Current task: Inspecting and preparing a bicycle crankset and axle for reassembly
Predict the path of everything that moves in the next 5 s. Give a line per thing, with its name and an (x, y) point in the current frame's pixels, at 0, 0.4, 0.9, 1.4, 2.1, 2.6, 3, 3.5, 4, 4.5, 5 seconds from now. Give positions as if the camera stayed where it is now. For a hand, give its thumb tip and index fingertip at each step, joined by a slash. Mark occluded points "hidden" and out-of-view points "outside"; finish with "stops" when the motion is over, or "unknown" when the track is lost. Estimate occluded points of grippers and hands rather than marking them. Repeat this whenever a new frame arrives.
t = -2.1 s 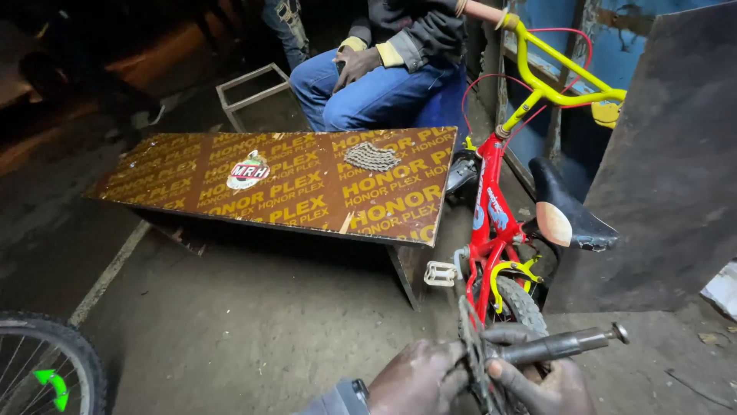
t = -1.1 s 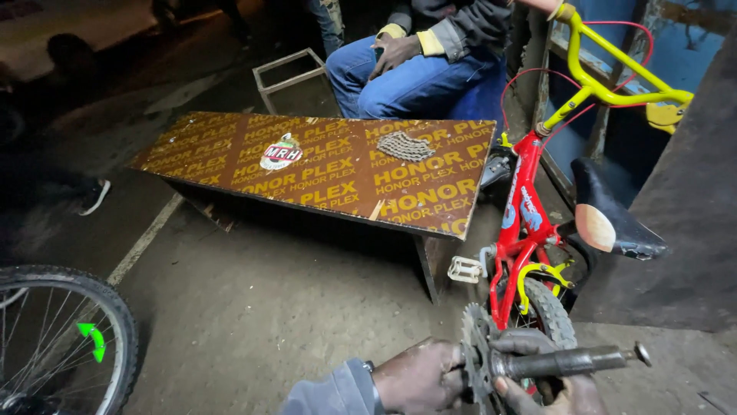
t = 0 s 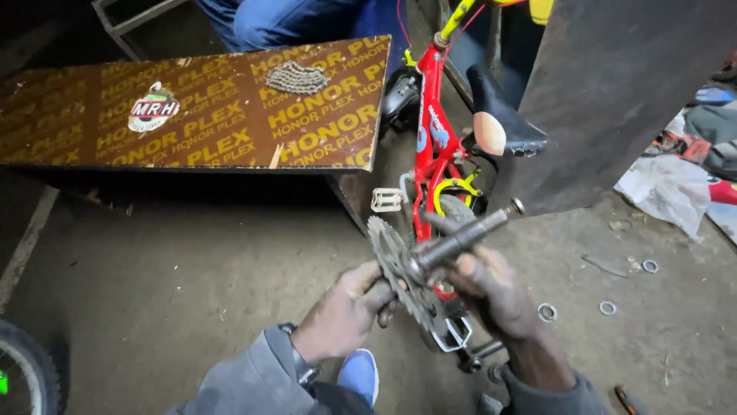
metal crankset with chainring and axle: (419, 265) (424, 267) (401, 247) (409, 258) (396, 259) (393, 258) (399, 264) (401, 269) (398, 267) (393, 263) (384, 262)
left hand: (396, 283)/(413, 286) (405, 284)/(397, 300) (381, 260)/(373, 280) (385, 273)/(400, 259) (368, 268)/(369, 288) (361, 262)/(344, 298) (370, 266)/(366, 298) (374, 270)/(374, 299) (365, 263)/(367, 301) (368, 259)/(342, 297) (350, 258)/(333, 306)
right hand: (463, 264)/(426, 223) (481, 237)/(462, 220) (486, 257)/(470, 253) (427, 280)/(406, 253) (436, 296)/(404, 270) (437, 298)/(403, 271) (429, 297)/(412, 268) (434, 307)/(407, 275) (434, 306)/(408, 278) (430, 305)/(408, 277) (426, 305)/(400, 275)

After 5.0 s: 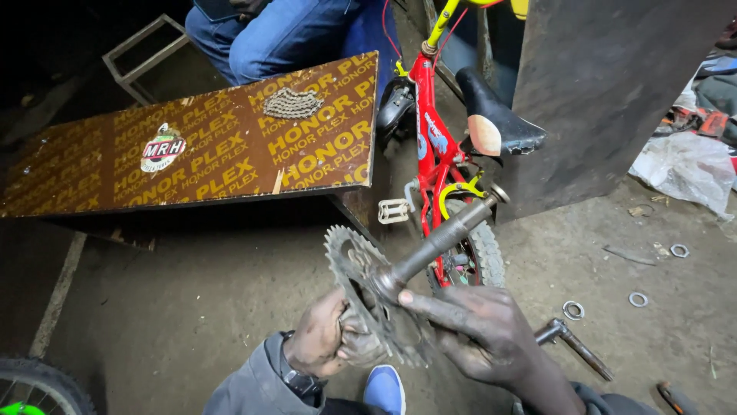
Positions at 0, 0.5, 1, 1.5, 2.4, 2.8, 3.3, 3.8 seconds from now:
metal crankset with chainring and axle: (391, 280) (394, 280) (447, 314) (452, 314) (406, 278) (410, 281) (404, 285) (395, 283)
left hand: (357, 279)/(343, 329) (362, 283)/(351, 329) (421, 301)/(411, 335) (416, 313)/(431, 327) (375, 272)/(374, 320) (376, 277)/(375, 323) (370, 282)/(368, 331) (367, 281)/(354, 325)
right hand: (436, 322)/(405, 294) (479, 301)/(476, 262) (517, 235)/(523, 194) (608, 237)/(560, 197) (443, 316)/(419, 285) (446, 315)/(418, 293) (449, 323)/(419, 305) (465, 309)/(444, 293)

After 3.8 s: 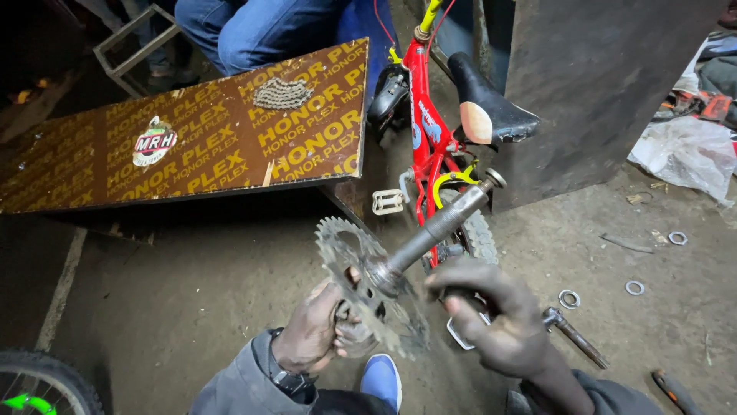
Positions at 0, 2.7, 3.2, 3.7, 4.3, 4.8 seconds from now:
metal crankset with chainring and axle: (386, 274) (317, 220) (219, 230) (352, 247) (408, 270) (406, 264)
left hand: (358, 273)/(345, 317) (301, 242)/(319, 241) (244, 251)/(246, 259) (358, 276)/(356, 283) (413, 292)/(397, 309) (401, 291)/(390, 305)
right hand: (452, 301)/(430, 285) (454, 259)/(449, 226) (456, 282)/(461, 206) (532, 279)/(451, 230) outside/(691, 203) (616, 249)/(516, 240)

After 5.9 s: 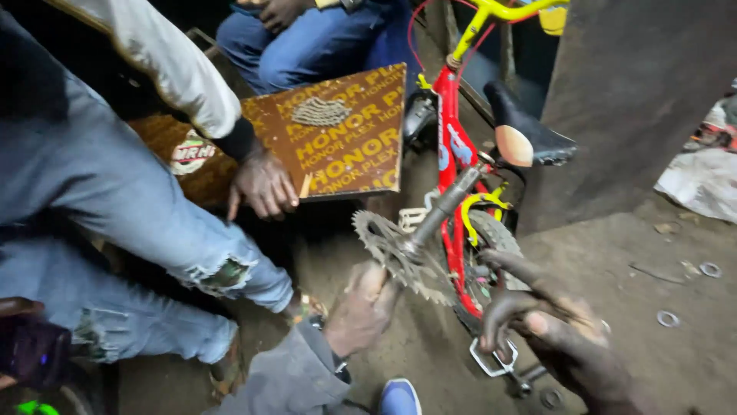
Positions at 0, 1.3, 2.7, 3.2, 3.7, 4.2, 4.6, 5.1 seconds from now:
metal crankset with chainring and axle: (411, 248) (360, 246) (527, 273) (550, 279) (499, 260) (476, 286) (505, 277) (497, 275)
left hand: (394, 276)/(384, 292) (324, 295)/(317, 304) (523, 298)/(516, 307) (547, 306)/(533, 312) (481, 294)/(458, 310) (458, 311)/(441, 332) (500, 299)/(473, 310) (493, 296)/(495, 292)
right hand: (530, 320)/(484, 255) outside/(629, 195) outside outside outside outside outside outside

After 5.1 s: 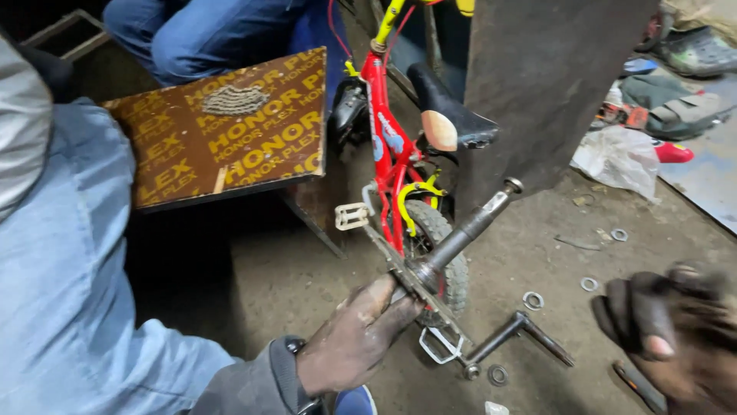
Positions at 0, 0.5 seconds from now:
left hand: (418, 299)/(424, 292) (426, 297)/(440, 289)
right hand: (707, 280)/(678, 304) (626, 354)/(520, 282)

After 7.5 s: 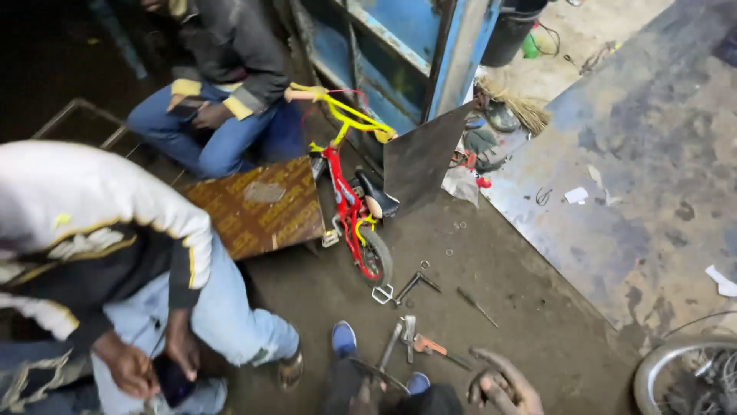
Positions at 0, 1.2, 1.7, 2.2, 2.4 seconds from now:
metal crankset with chainring and axle: (380, 369) hidden outside outside outside
right hand: (483, 378)/(475, 351) outside outside outside outside

